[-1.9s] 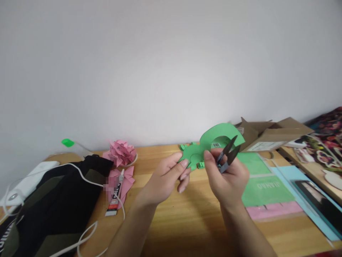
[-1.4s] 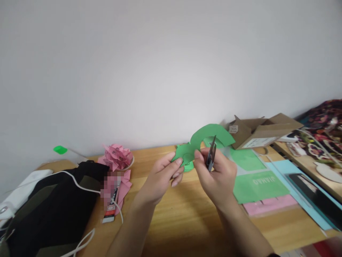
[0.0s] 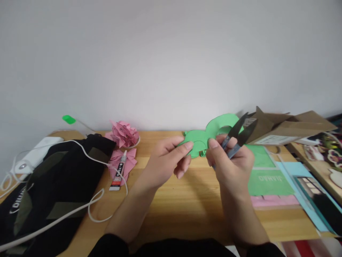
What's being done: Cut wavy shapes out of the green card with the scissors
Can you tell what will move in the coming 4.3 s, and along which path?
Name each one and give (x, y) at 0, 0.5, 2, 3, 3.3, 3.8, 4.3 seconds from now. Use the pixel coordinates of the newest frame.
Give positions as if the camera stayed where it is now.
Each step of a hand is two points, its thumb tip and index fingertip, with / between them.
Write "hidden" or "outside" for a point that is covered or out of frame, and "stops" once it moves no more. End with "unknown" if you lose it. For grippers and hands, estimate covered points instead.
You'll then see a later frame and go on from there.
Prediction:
small black thread snips: (235, 139) (248, 143) (204, 154) (204, 152) (204, 152) (204, 150) (207, 153)
wavy green card cutout: (208, 134) (217, 133) (197, 121) (197, 121) (197, 121) (197, 121) (203, 124)
left hand: (194, 140)/(188, 157) (201, 147)/(196, 163) (186, 138)/(189, 159) (187, 139)/(192, 155) (187, 139)/(191, 157) (187, 139)/(192, 157) (187, 141)/(190, 163)
right hand: (209, 141)/(212, 149) (217, 141)/(218, 149) (205, 145)/(196, 158) (205, 145)/(197, 161) (205, 146)/(198, 162) (205, 145)/(200, 162) (208, 149)/(204, 166)

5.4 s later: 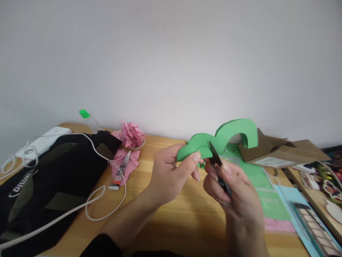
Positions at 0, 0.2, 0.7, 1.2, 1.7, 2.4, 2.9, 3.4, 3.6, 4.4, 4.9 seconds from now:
small black thread snips: (219, 167) (219, 169) (217, 170) (217, 170) (216, 173) (214, 175) (214, 147) (219, 145) (225, 142) (224, 153) (236, 170)
wavy green card cutout: (219, 140) (220, 141) (219, 144) (218, 145) (218, 151) (213, 152) (198, 160) (209, 167) (213, 163) (211, 157) (204, 144)
left hand: (196, 152)/(197, 176) (195, 152)/(195, 177) (193, 156)/(191, 176) (193, 156)/(193, 172) (192, 159)/(182, 182) (187, 156)/(185, 169) (188, 166)/(183, 173) (198, 163)/(191, 169) (202, 155)/(191, 167) (201, 152)/(192, 162) (193, 143)/(185, 156)
right hand: (221, 163)/(216, 183) (222, 163)/(217, 184) (221, 166)/(216, 185) (220, 167)/(217, 186) (219, 169)/(221, 189) (214, 172)/(214, 193) (205, 164)/(207, 159) (205, 162)/(217, 167) (208, 156)/(218, 161) (211, 166)/(219, 170) (237, 166)/(221, 176)

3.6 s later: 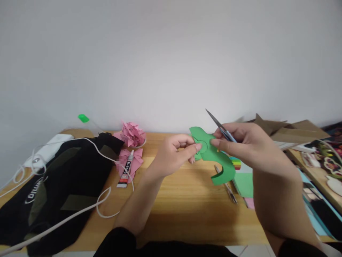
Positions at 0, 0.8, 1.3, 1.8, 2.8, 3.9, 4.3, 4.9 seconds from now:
small black thread snips: (223, 129) (223, 140) (235, 155) (216, 165) (210, 154) stops
wavy green card cutout: (213, 151) (210, 145) (203, 133) (207, 131) stops
left hand: (202, 145)/(193, 157) (201, 142)/(193, 152) (192, 134)/(186, 147) (192, 135)/(189, 149) (194, 136)/(193, 152) (193, 136)/(192, 153) stops
right hand: (208, 145)/(218, 148) (211, 154)/(220, 157) (236, 150)/(221, 162) (220, 153)/(207, 175) (213, 146)/(208, 170) (210, 147)/(210, 170) (211, 147)/(214, 173) (212, 148)/(215, 174)

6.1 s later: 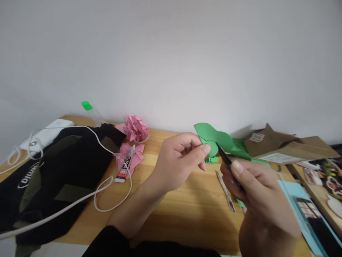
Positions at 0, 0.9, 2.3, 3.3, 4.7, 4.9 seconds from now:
small black thread snips: (229, 165) (229, 162) (229, 169) (233, 174) (231, 173) (230, 173)
wavy green card cutout: (224, 141) (223, 142) (222, 149) (218, 153) stops
left hand: (210, 147)/(204, 163) (210, 148)/(202, 164) (211, 160)/(201, 172) (212, 169)/(200, 173) stops
right hand: (232, 161)/(242, 193) (231, 160)/(239, 187) (233, 168)/(253, 196) (234, 173)/(257, 196) (231, 168)/(253, 197) (230, 168)/(253, 195)

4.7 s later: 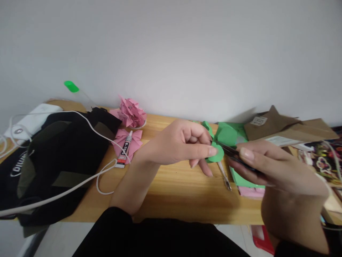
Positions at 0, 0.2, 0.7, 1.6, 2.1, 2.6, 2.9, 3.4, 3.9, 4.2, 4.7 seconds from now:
small black thread snips: (236, 156) (236, 156) (236, 158) (213, 176) (229, 175) (248, 190) (243, 187) (289, 178) (287, 179) (275, 185) (242, 190)
wavy green card cutout: (223, 135) (223, 135) (226, 143) (194, 178) stops
small round green card offcut: hidden hidden hidden (197, 171) (207, 174) (229, 186) (223, 182) hidden hidden hidden hidden
green plastic pack of coloured paper: (242, 141) (242, 141) (242, 141) (242, 141) (242, 141) (242, 141) (307, 182) (295, 169) (271, 159) (260, 160) (251, 159)
left hand: (218, 153)/(204, 156) (218, 154)/(203, 155) (219, 160)/(204, 159) (202, 177)/(185, 173) (209, 176)/(200, 178) (226, 184)/(224, 189) (221, 181)/(220, 186) (248, 178)/(241, 177) (247, 172)/(242, 174) (227, 174)/(230, 177) (168, 169)/(167, 164)
right hand: (239, 150)/(258, 179) (237, 151)/(258, 177) (239, 156)/(260, 180) (210, 170)/(213, 186) (213, 177)/(210, 180) (236, 190)/(243, 184) (240, 191)/(240, 189) (277, 179)/(281, 183) (277, 179)/(278, 183) (267, 186)/(267, 189) (238, 189)/(238, 193)

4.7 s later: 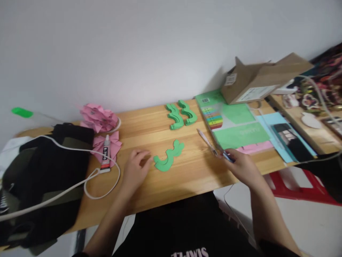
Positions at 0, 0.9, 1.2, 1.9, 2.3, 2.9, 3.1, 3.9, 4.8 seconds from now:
small black thread snips: (224, 153) (208, 149) (202, 153) (200, 145) stops
left hand: (152, 158)/(152, 154) (173, 160)/(170, 152) (172, 160)/(169, 154) (173, 165)/(170, 158) (173, 165)/(170, 158) (177, 159)/(173, 160) (178, 149)/(173, 149) (162, 159)/(162, 157) (161, 152)/(162, 156)
right hand: (223, 153)/(225, 158) (206, 154)/(209, 153) (202, 158)/(206, 153) (184, 156)/(182, 148) (183, 158)/(182, 149) (181, 156)/(180, 149) (179, 155)/(177, 154) (180, 158)/(177, 157) (184, 146)/(186, 157)

